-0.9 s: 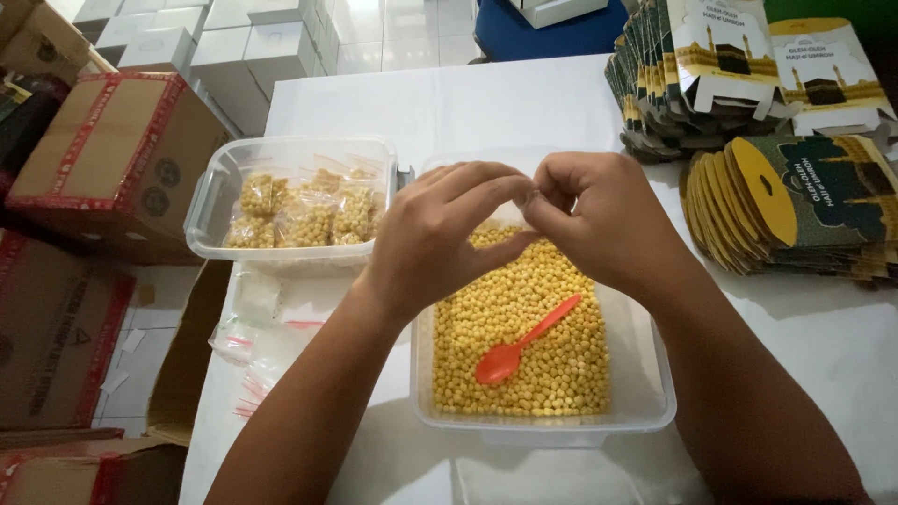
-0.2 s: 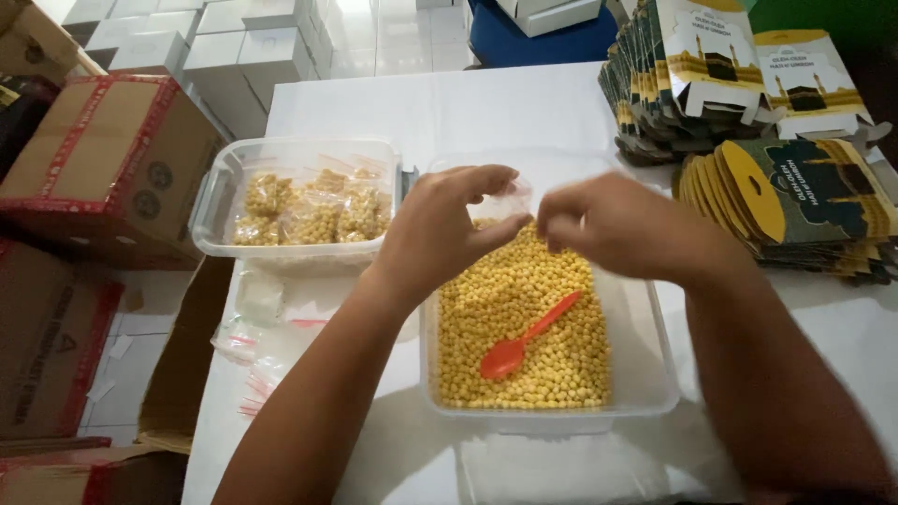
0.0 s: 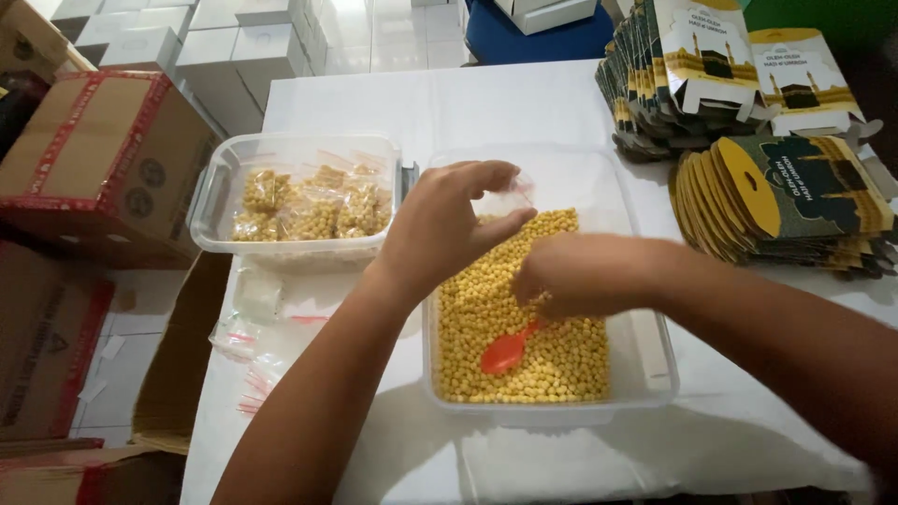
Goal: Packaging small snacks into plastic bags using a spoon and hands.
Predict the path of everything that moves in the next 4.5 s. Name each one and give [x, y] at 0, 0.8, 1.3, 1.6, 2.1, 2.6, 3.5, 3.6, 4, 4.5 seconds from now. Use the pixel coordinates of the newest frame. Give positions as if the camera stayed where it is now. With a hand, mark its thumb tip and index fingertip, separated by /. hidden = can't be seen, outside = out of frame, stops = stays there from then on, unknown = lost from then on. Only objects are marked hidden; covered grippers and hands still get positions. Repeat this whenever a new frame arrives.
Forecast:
orange plastic spoon: [525, 334] [504, 337] [570, 266] [607, 194] [613, 184] [534, 339] [623, 186] [619, 183] [603, 191] [569, 271]
small clear zip bag: [508, 196] [501, 191] [503, 207] [507, 224] [507, 219] [510, 178] [506, 213] [507, 217] [514, 218] [515, 190]
left hand: [527, 215]/[516, 176] [524, 207]/[514, 162] [528, 222]/[526, 193] [539, 239]/[532, 206] [534, 230]/[534, 204] [531, 192]/[523, 148] [538, 227]/[531, 195] [539, 232]/[532, 199] [540, 235]/[534, 197] [536, 201]/[529, 158]
right hand: [542, 318]/[537, 310] [511, 325]/[514, 338] [596, 257]/[582, 270] [637, 186]/[624, 187] [643, 180]/[671, 195] [559, 333]/[551, 338] [654, 179]/[647, 181] [650, 171]/[646, 178] [628, 181]/[631, 188] [589, 261]/[596, 274]

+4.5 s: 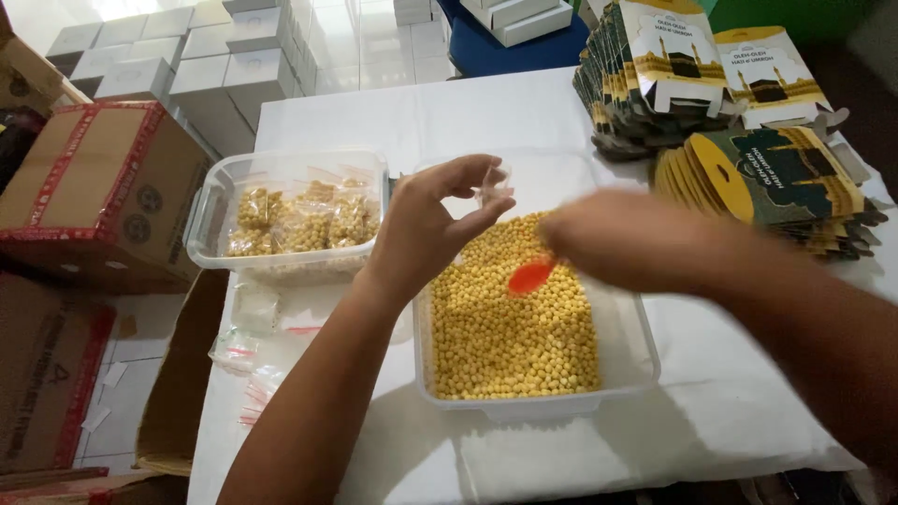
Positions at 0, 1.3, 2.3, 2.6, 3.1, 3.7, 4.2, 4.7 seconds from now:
orange plastic spoon: [547, 265] [570, 186] [566, 180] [538, 281] [507, 303] stops
small clear zip bag: [491, 191] [485, 221] [482, 212] [490, 208] [477, 231] [493, 198] [496, 200] [501, 202]
left hand: [512, 200]/[503, 161] [511, 230]/[507, 200] [509, 220]/[500, 196] [510, 206]/[483, 202] [511, 208]/[470, 203] [483, 169]/[476, 180] [485, 177]/[482, 181] [490, 181]/[491, 186]
right hand: [568, 255]/[576, 268] [595, 179]/[599, 190] [588, 180]/[598, 182] [557, 273]/[561, 286] [491, 228]/[493, 204] [507, 173]/[505, 181] [506, 181]/[512, 183] [511, 184]/[515, 189]

